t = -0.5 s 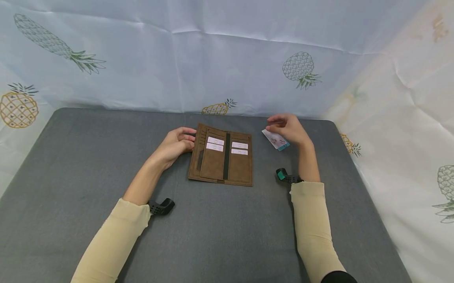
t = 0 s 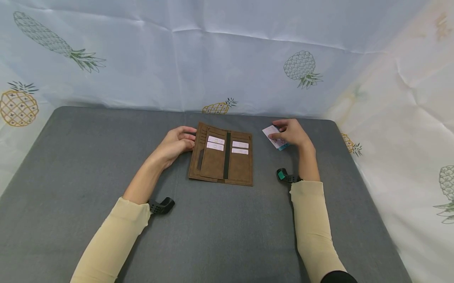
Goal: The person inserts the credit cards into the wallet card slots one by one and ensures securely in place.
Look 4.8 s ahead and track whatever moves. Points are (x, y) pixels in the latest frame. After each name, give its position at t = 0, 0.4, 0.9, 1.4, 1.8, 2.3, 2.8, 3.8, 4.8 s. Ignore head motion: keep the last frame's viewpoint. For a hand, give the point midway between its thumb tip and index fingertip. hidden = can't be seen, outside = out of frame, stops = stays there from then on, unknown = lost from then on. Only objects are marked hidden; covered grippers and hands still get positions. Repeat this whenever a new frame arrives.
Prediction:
pink patterned card: (274, 136) (274, 135) (271, 133) (256, 127) (248, 128) (242, 129) (241, 131) (240, 137) (238, 140)
right hand: (273, 129) (273, 129) (271, 124) (260, 116) (252, 118) (247, 120) (246, 124) (247, 137) (240, 142)

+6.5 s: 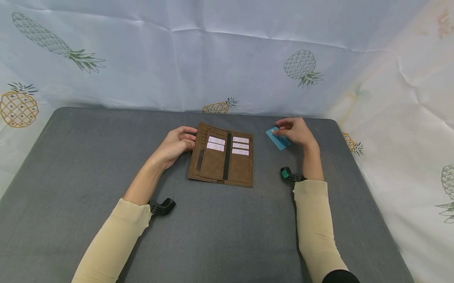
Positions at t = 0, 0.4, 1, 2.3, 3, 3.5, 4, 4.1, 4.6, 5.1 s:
blue credit card: (278, 138) (278, 138) (278, 136) (231, 125) (219, 124) (219, 126) (218, 132) (218, 133) (216, 135) (214, 135)
right hand: (276, 127) (277, 130) (277, 126) (233, 114) (222, 115) (221, 118) (220, 130) (220, 132) (221, 135) (217, 140)

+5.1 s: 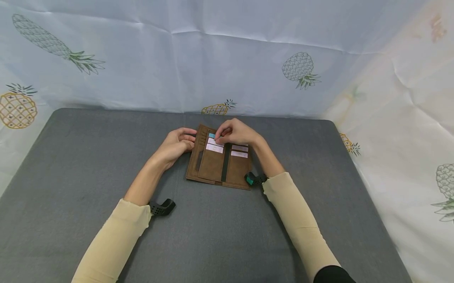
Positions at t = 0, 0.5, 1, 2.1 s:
right hand: (216, 140) (216, 141) (215, 142) (254, 133)

